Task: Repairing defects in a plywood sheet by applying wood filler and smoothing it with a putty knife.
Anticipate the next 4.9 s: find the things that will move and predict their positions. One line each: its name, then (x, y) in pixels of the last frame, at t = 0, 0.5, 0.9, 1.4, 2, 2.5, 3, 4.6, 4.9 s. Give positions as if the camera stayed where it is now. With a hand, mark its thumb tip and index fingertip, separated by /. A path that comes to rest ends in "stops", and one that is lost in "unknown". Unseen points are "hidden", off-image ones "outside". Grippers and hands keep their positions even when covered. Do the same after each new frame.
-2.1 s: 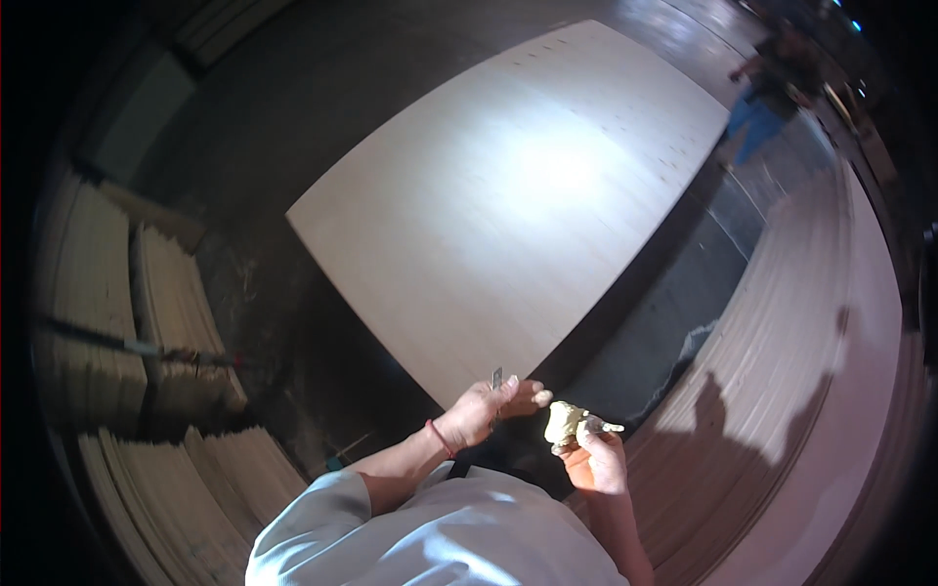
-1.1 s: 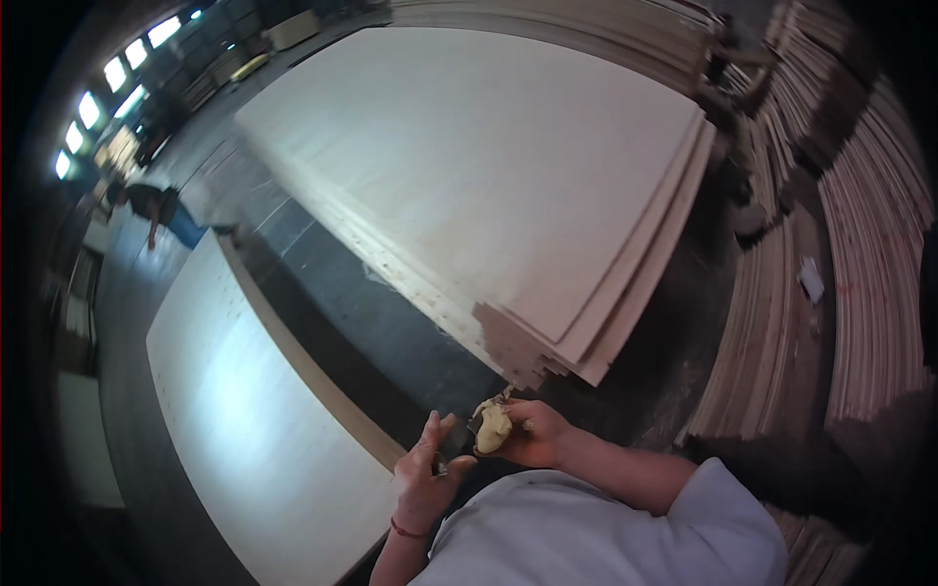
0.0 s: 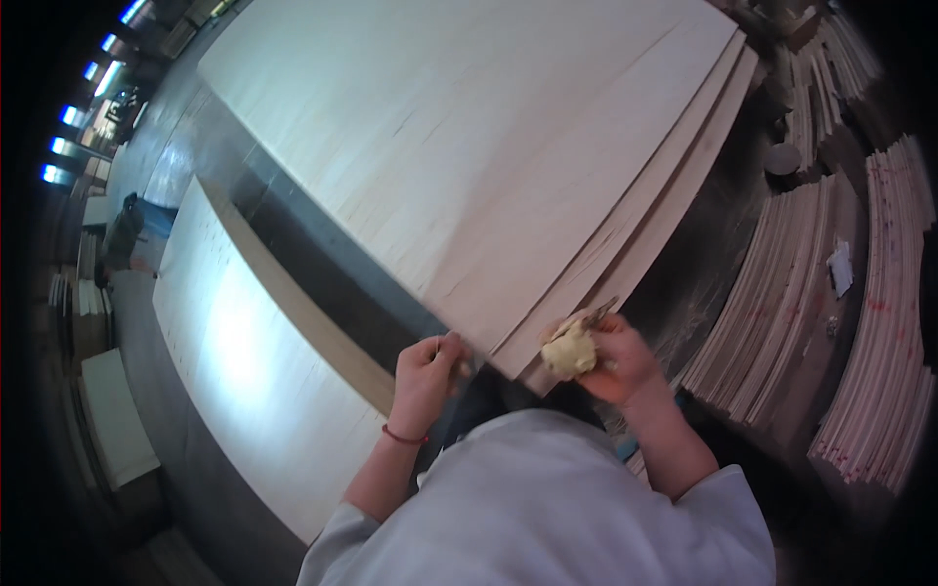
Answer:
putty knife with lump of yellow filler: (573, 347) (634, 306) (701, 232) (699, 75) (654, 47) (717, 32) (701, 4) (724, 57) (714, 76)
small metal scraper blade: (438, 349) (451, 331) (494, 259) (547, 173) (596, 95) (681, 44) (645, 47) (419, 222) (339, 281)
large pale plywood sheet: (469, 132) (511, 82) (508, 81) (526, 76) (537, 54) (537, 54) (538, 41) (453, 109) (431, 100)
left hand: (461, 337)/(471, 360) (470, 325)/(463, 351) (425, 319)/(435, 337) (416, 321)/(415, 337) (602, 97)/(596, 106) (680, 51)/(679, 50) (644, 53)/(645, 48) (428, 231)/(428, 232) (345, 292)/(343, 294)
right hand: (581, 330)/(567, 322) (647, 293)/(634, 285) (713, 224)/(704, 216) (700, 66)/(696, 74) (655, 47)/(659, 50) (716, 28)/(712, 28) (703, 1)/(702, 7) (725, 46)/(722, 50) (717, 70)/(713, 71)

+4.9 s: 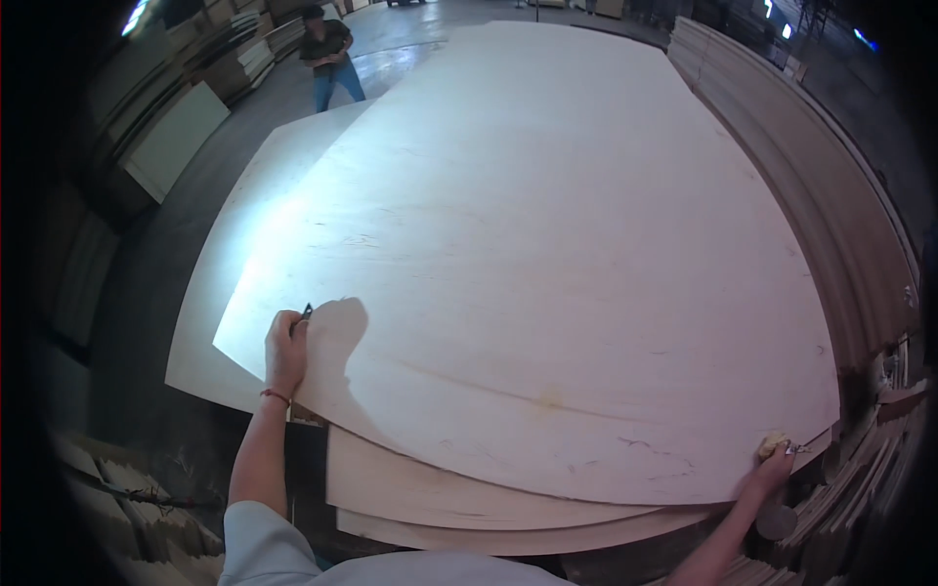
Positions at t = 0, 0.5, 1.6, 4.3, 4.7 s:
putty knife with lump of yellow filler: (774, 445) (747, 434) (682, 450) (116, 189) (257, 239)
small metal scraper blade: (305, 314) (298, 316) (246, 304) hidden hidden
large pale plywood sheet: (542, 249) (492, 244) (545, 241) (204, 159) (201, 264)
left hand: (300, 324)/(298, 323) (295, 324)/(297, 327) (246, 311)/(246, 299) (267, 375)/(269, 380) (268, 445)/(275, 448)
right hand: (782, 443)/(779, 439) (755, 432)/(752, 423) (687, 445)/(684, 449) (117, 181)/(126, 157) (252, 231)/(262, 217)

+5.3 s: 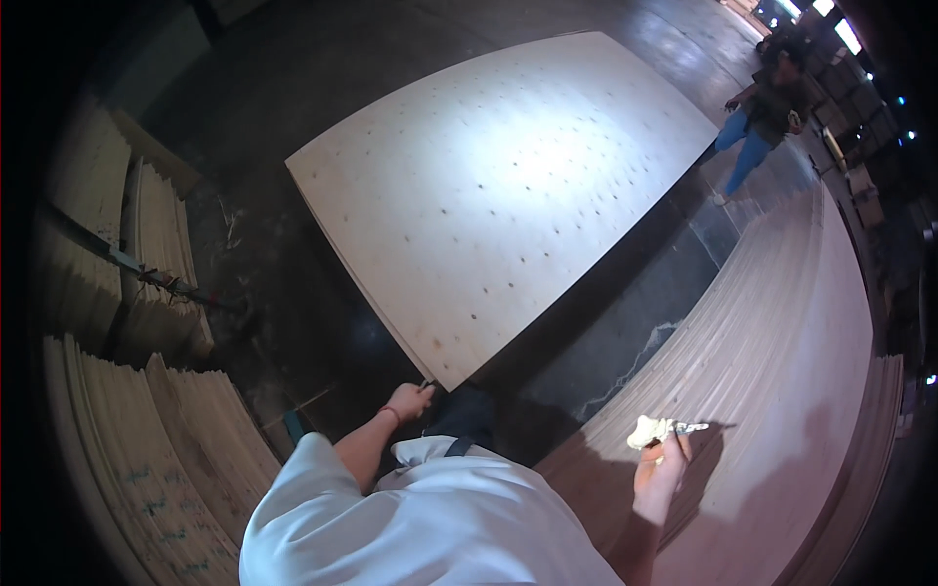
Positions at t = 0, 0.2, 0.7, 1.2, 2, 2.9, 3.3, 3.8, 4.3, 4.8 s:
putty knife with lump of yellow filler: (652, 431) (626, 400) (594, 370) (544, 467) (297, 326) (288, 172) (336, 182) (339, 148) (343, 169) (376, 123)
small metal scraper blade: (427, 385) (475, 344) (560, 353) (512, 472) hidden (244, 195) (283, 189) (295, 179) (349, 147) (351, 132)
large pale plywood sheet: (513, 183) (513, 164) (463, 190) stops
left hand: (431, 391)/(425, 406) (485, 347)/(473, 368) (571, 376)/(579, 338) (525, 474)/(557, 430) (263, 332)/(287, 298) (241, 199)/(243, 202) (277, 191)/(277, 194) (291, 179)/(290, 181) (341, 153)/(340, 154) (346, 136)/(346, 137)
right hand: (671, 429)/(668, 421) (643, 394)/(636, 390) (616, 364)/(604, 353) (561, 459)/(544, 449) (306, 319)/(294, 313) (290, 170)/(289, 170) (337, 179)/(339, 180) (342, 149)/(340, 148) (349, 167)/(349, 165) (379, 122)/(379, 121)

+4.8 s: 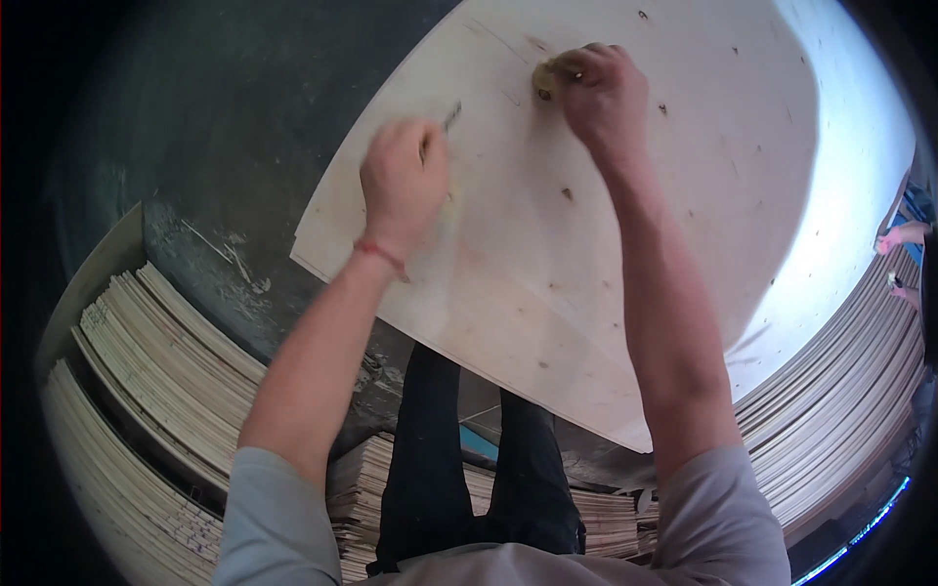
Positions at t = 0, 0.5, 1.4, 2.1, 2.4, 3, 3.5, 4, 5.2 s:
putty knife with lump of yellow filler: (550, 78) (628, 248) (581, 155) (575, 443) (574, 502) (542, 585) outside outside hidden
small metal scraper blade: (450, 116) (529, 268) outside (321, 271) (279, 366) (293, 436) (312, 476) (337, 519) hidden
left hand: (441, 142)/(439, 145) (510, 237)/(514, 234) outside (479, 292)/(479, 290) (284, 366)/(284, 374) (296, 443)/(299, 441) (311, 496)/(293, 479) (337, 528)/(331, 519) unknown
right hand: (564, 76)/(558, 68) (637, 240)/(635, 237) (603, 155)/(600, 156) (581, 446)/(580, 444) (579, 503)/(574, 503) outside/(550, 584) outside outside/(510, 585) unknown

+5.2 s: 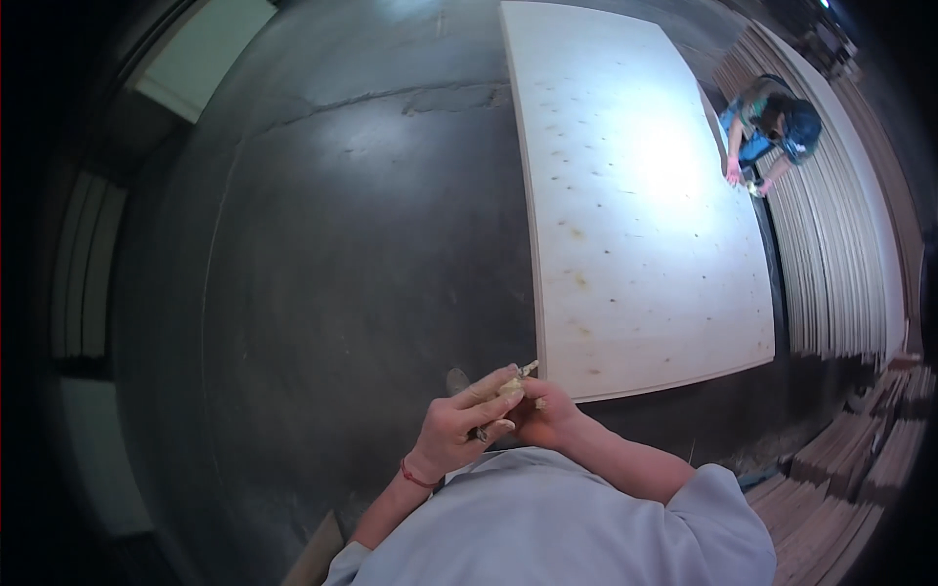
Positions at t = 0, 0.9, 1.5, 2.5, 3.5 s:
putty knife with lump of yellow filler: (514, 385) (519, 150) (565, 146) (551, 86) (511, 213)
small metal scraper blade: (479, 432) (506, 121) (514, 115) (504, 98) (512, 166)
left hand: (518, 426)/(518, 395) (528, 127)/(525, 121) (512, 113)/(512, 119) (499, 97)/(499, 98) (505, 158)/(507, 162)
right hand: (516, 385)/(501, 381) (525, 149)/(506, 140) (568, 143)/(562, 146) (552, 88)/(552, 89) (516, 215)/(515, 220)

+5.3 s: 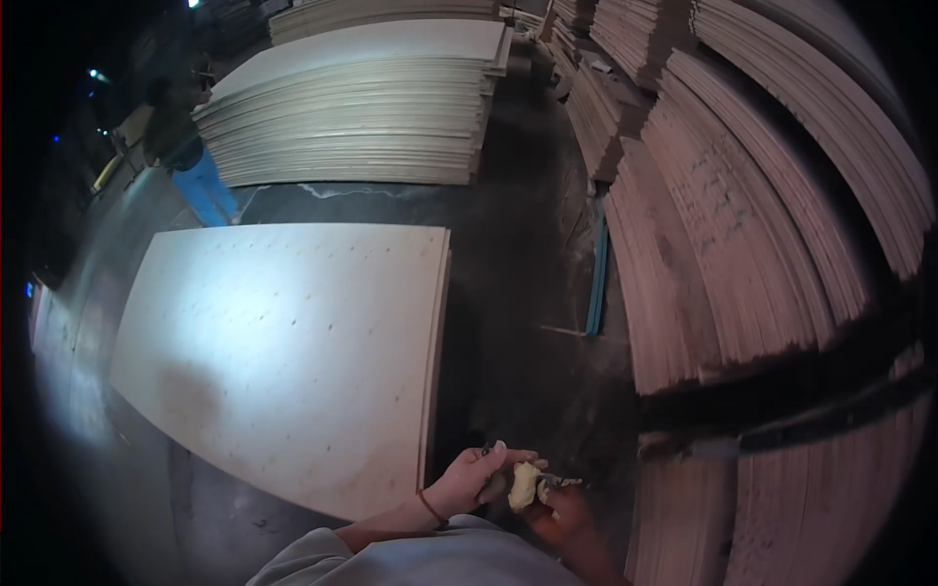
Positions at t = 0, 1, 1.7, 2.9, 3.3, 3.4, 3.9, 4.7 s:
putty knife with lump of yellow filler: (528, 485) (572, 163) (570, 103) (527, 61) (516, 55) (512, 51) (484, 44) (477, 45)
small metal scraper blade: (488, 448) (564, 136) hidden (481, 51) (457, 68) (445, 78) (436, 90) (421, 111)
large pale plywood sheet: (359, 50) (359, 50) (359, 50) (449, 17) (432, 28) (421, 35) stops
left hand: (497, 447)/(526, 461) (570, 149)/(567, 112) (538, 90)/(540, 93) (486, 50)/(489, 52) (462, 67)/(461, 69) (449, 78)/(448, 79) (415, 98)/(420, 108) (422, 106)/(424, 117)
right hand: (540, 493)/(531, 471) (573, 157)/(560, 157) (571, 102)/(564, 99) (529, 60)/(525, 60) (518, 51)/(515, 52) (514, 47)/(510, 49) (484, 41)/(482, 42) (477, 43)/(475, 45)

